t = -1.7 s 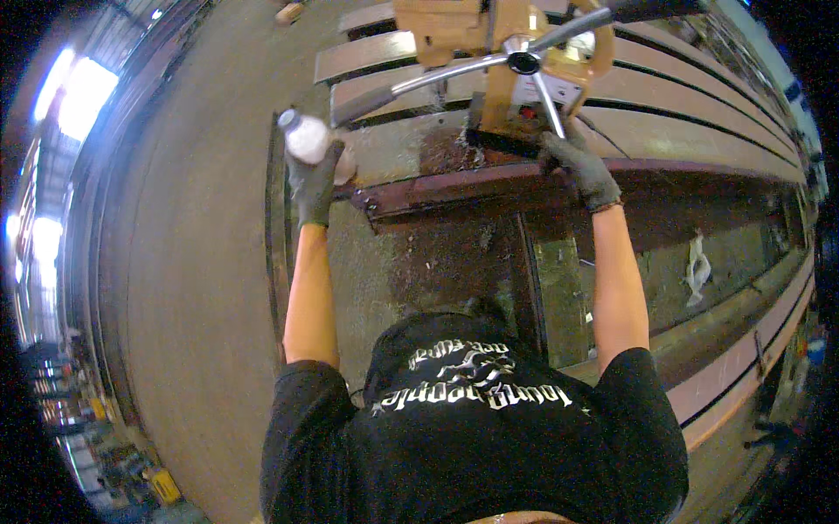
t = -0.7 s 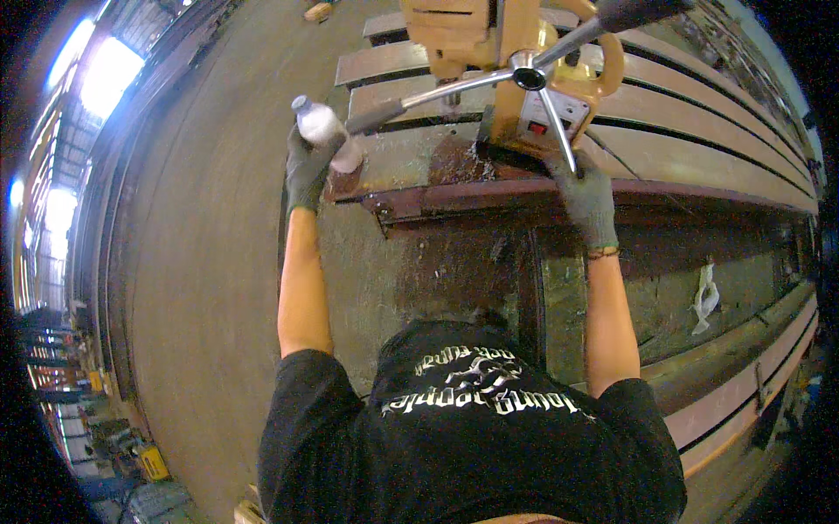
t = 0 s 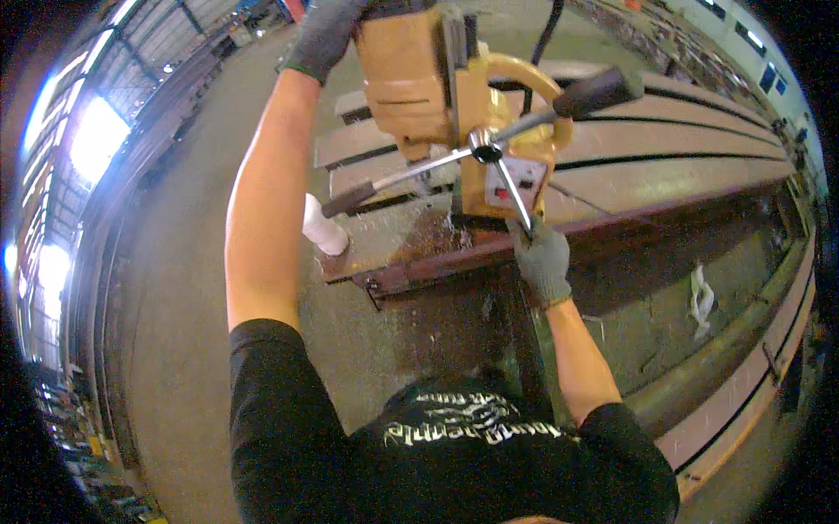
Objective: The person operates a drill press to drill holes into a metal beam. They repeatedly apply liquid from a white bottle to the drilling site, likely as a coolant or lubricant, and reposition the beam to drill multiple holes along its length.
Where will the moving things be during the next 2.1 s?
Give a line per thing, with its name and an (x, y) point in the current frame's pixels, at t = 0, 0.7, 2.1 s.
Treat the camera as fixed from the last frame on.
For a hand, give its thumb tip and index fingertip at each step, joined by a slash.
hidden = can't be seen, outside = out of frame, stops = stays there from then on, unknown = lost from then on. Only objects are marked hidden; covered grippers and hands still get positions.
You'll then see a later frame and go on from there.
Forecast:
yellow magnetic drill press: (465, 121) (464, 143) (474, 142)
left hand: outside (371, 40)/(355, 34) (389, 22)/(387, 11)
right hand: (511, 226)/(526, 228) (566, 137)/(570, 132) (575, 124)/(577, 119)

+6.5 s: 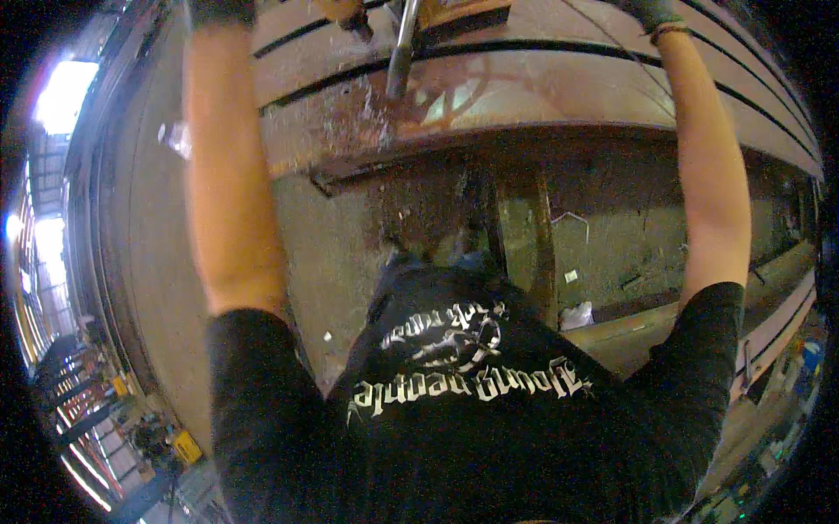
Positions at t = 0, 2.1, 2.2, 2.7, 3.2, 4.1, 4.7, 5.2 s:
yellow magnetic drill press: (406, 16) (387, 4) (447, 1) (425, 0) outside (269, 29) (274, 26) (296, 14)
right hand: outside outside outside (435, 20)/(415, 51) (435, 27)/(422, 53) (83, 69)/outside (102, 58)/outside (123, 27)/outside

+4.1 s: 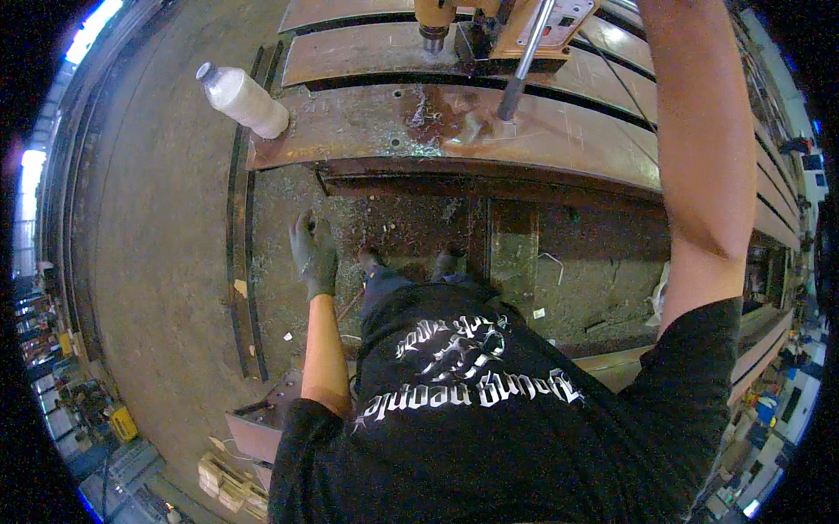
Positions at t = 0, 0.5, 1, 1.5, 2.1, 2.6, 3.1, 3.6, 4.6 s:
white plastic bottle: (244, 101) (244, 101) (244, 101) (244, 101) (244, 101) (240, 99) (255, 99) (412, 181) (440, 202)
yellow magnetic drill press: (505, 29) (496, 25) (493, 21) (496, 36) (497, 42) (482, 34) (429, 11) (401, 1) (412, 4)
left hand: (325, 222)/(309, 210) (334, 275)/(326, 274) (340, 280)/(330, 278) (337, 272)/(327, 271) (295, 274)/(285, 272) (273, 102)/(221, 100) (288, 90)/(245, 85) (407, 160)/(425, 160) (439, 174)/(456, 190)
right hand: outside outside outside outside (667, 23)/(681, 28) unknown

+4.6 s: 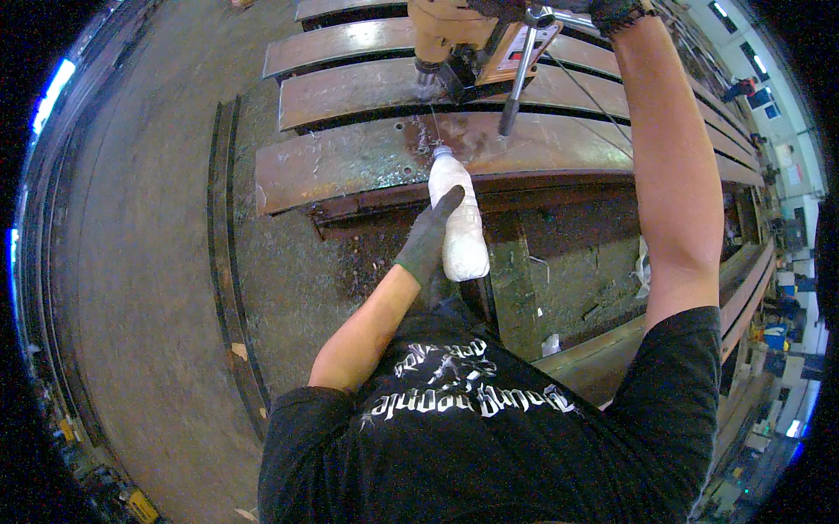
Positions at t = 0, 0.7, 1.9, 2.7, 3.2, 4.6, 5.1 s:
yellow magnetic drill press: (488, 47) (484, 45) (483, 47) (504, 73) (500, 88) (495, 58) (494, 59)
right hand: outside outside outside (411, 17)/(426, 16) (395, 10)/(448, 19) (392, 17)/(419, 9) (390, 19)/(415, 12)

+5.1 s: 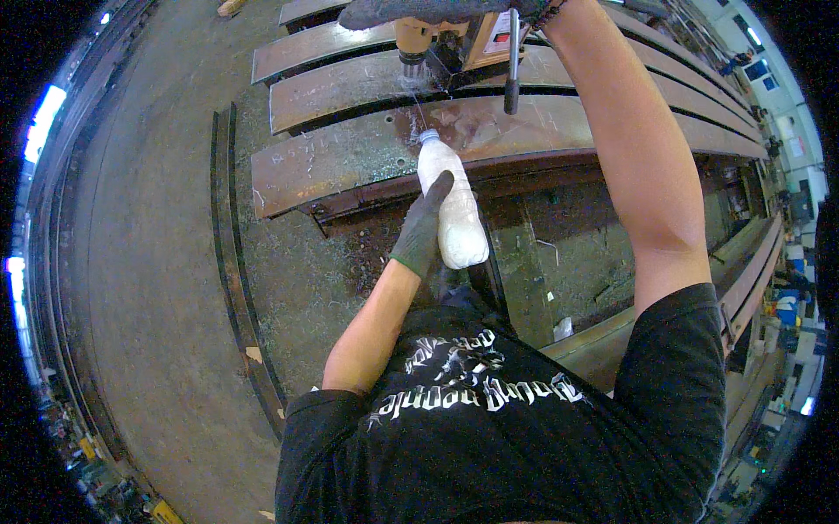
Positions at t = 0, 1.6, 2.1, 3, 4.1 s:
white plastic bottle: (452, 200) (435, 205) (445, 207) (457, 200) (455, 198)
yellow magnetic drill press: (465, 42) outside outside outside outside
left hand: (446, 175)/(462, 187) (430, 6)/(427, 14) (431, 170)/(450, 178) (447, 174)/(466, 184) (454, 171)/(469, 183)
right hand: (348, 16)/(381, 4) (304, 56)/(329, 35) (317, 55)/(350, 34) (359, 51)/(382, 34) (352, 61)/(380, 42)

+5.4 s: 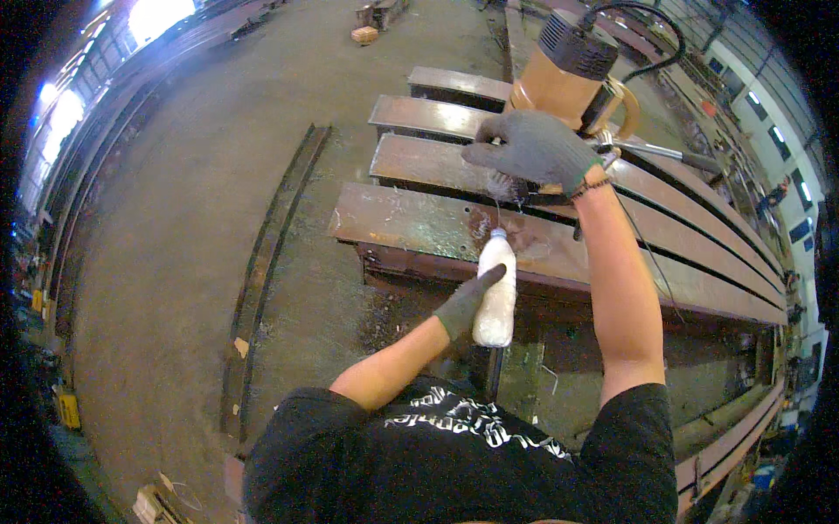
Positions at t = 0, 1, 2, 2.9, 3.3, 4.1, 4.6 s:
right hand: (469, 153)/(491, 144) (467, 159)/(489, 150) (468, 161)/(489, 153) (468, 165)/(488, 157) (469, 167)/(487, 162) (459, 172)/(480, 168) (459, 174)/(479, 167)

